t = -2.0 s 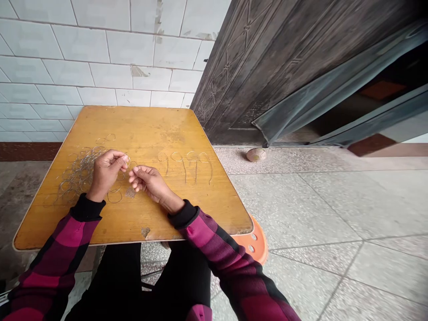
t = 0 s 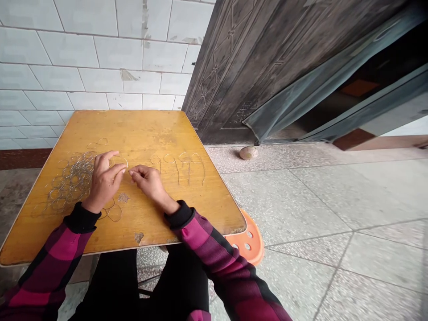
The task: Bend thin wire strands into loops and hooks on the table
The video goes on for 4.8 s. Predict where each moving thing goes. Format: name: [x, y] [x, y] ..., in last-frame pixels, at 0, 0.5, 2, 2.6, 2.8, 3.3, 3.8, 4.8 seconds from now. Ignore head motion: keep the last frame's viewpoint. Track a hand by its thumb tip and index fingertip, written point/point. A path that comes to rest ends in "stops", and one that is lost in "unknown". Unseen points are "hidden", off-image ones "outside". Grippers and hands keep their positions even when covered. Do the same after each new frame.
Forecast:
thin silver wire strand: [126, 166] [125, 166] [127, 167] [124, 184] [131, 189] [137, 189] [134, 185] [109, 181]
left hand: [123, 170]/[128, 168] [122, 168]/[126, 164] [129, 173]/[128, 170] [124, 174]/[125, 176] [132, 192]/[130, 197] [138, 193]/[136, 200] [134, 186]/[131, 189] [101, 156]/[99, 159]
right hand: [130, 171]/[130, 176] [129, 168]/[131, 172] [134, 169]/[131, 173] [134, 178]/[131, 180] [135, 181]/[133, 182] [137, 183]/[136, 186] [134, 178]/[134, 176] [120, 197]/[122, 202]

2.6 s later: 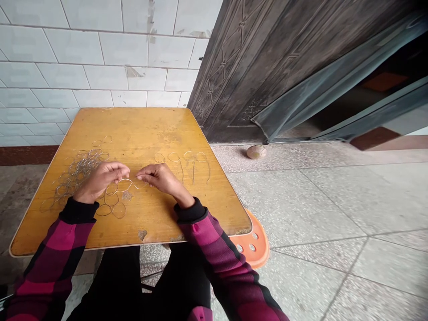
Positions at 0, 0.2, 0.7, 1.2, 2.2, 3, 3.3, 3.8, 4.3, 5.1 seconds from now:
thin silver wire strand: [128, 182] [134, 187] [141, 187] [137, 183] [113, 179] [136, 184] [137, 178] [138, 175] stops
left hand: [128, 172]/[129, 174] [136, 190]/[134, 195] [141, 191]/[139, 197] [137, 184]/[135, 187] [105, 154]/[103, 157] [140, 177]/[139, 178] [136, 176]/[136, 168] [130, 173]/[136, 171] [135, 174]/[139, 176] [139, 174]/[141, 179]
right hand: [137, 176]/[135, 178] [139, 180]/[136, 180] [141, 181]/[140, 184] [138, 176]/[138, 174] [124, 195]/[126, 200] [139, 172]/[136, 171] [139, 170]/[138, 174] [138, 169]/[141, 176] [137, 172]/[139, 173] [135, 179]/[142, 170]

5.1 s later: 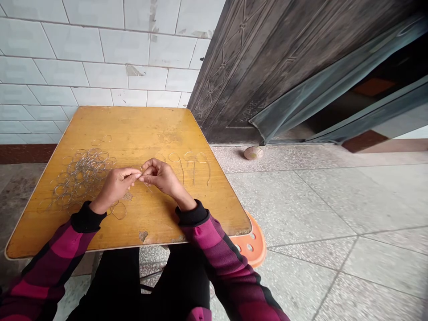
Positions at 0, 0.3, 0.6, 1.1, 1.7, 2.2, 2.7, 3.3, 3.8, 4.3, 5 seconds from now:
thin silver wire strand: [142, 177] [141, 178] [139, 180] [135, 179] [136, 184] [127, 180] [117, 177] [137, 171] [139, 168] [136, 170] [135, 170]
left hand: [140, 175]/[142, 180] [142, 176]/[141, 183] [141, 176]/[142, 181] [132, 163]/[132, 168] [136, 168]/[135, 173] [125, 164]/[121, 170] [101, 149]/[97, 156] [139, 163]/[141, 165] [123, 158]/[126, 158] [132, 165]/[131, 169] [133, 164]/[134, 169]
right hand: [136, 180]/[143, 170] [135, 182]/[145, 173] [139, 185]/[141, 178] [134, 180]/[133, 184] [131, 181]/[132, 182] [129, 187]/[125, 186] [127, 193]/[124, 196] [133, 173]/[138, 174] [138, 170]/[144, 172] [139, 169]/[137, 172] [137, 171]/[136, 172]

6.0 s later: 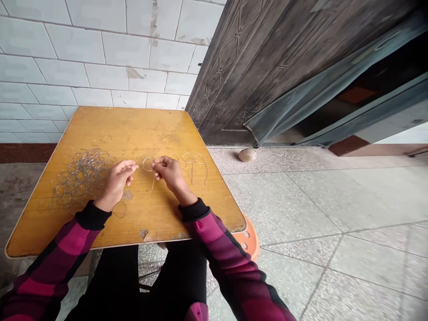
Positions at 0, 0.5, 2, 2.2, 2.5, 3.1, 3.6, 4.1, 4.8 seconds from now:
thin silver wire strand: [150, 169] [157, 172] [159, 160] [159, 162] hidden hidden hidden hidden hidden
thin silver wire strand: hidden hidden hidden hidden [118, 212] [114, 204] [134, 180] [139, 178] [140, 188]
bunch of looped wire hooks: [191, 167] [191, 167] [177, 148] [174, 143] [176, 146] stops
left hand: [137, 167]/[136, 165] [139, 172]/[139, 170] [177, 155]/[169, 144] [175, 149]/[167, 139] [140, 153]/[137, 144] [121, 217]/[123, 221] [130, 173]/[128, 176] [137, 176]/[136, 173] [140, 187]/[137, 192]
right hand: [149, 163]/[155, 163] [158, 164]/[158, 165] [172, 150]/[175, 139] [177, 142]/[178, 141] [159, 179]/[154, 165] [139, 185]/[134, 180] [148, 169]/[141, 174] [143, 181]/[140, 182] [144, 185]/[140, 188]

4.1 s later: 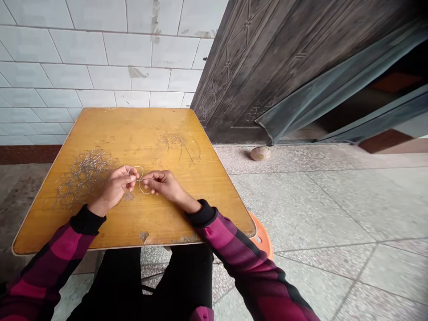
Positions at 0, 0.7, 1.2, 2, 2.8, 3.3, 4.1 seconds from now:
thin silver wire strand: [140, 178] [142, 188] [134, 180] [142, 181] [122, 182] [139, 184] [146, 183]
left hand: [137, 177]/[136, 174] [141, 188]/[138, 193] [129, 169]/[127, 174] [140, 176]/[141, 183] [125, 164]/[125, 169] [142, 178]/[140, 182] [150, 187]/[146, 196]
right hand: [143, 182]/[141, 183] [145, 186]/[141, 189] [139, 188]/[144, 184] [133, 182]/[131, 188] [132, 196]/[123, 196] [151, 171]/[150, 170] [148, 175]/[150, 178]

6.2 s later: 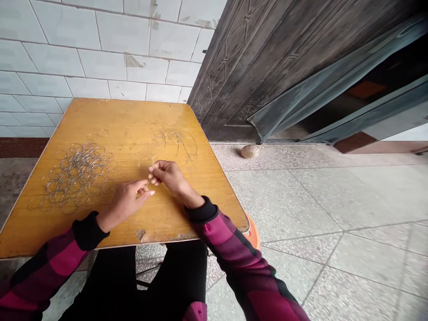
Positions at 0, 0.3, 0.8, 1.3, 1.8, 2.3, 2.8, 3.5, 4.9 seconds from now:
thin silver wire strand: [148, 173] [148, 172] [156, 166] [148, 182] [146, 178] [152, 176] [157, 172] [153, 186] [146, 188]
left hand: [149, 190]/[150, 187] [142, 189]/[145, 188] [162, 213]/[150, 217] [136, 170]/[135, 178] [138, 173]/[134, 183] [152, 191]/[148, 201] [150, 197]/[146, 207] [142, 177]/[141, 177] [140, 176]/[138, 182]
right hand: [147, 168]/[152, 174] [146, 167]/[152, 173] [155, 165]/[160, 170] [148, 181]/[153, 184] [148, 171]/[153, 177] [151, 164]/[156, 172] [158, 161]/[162, 169] [151, 181]/[157, 185] [142, 184]/[146, 189]

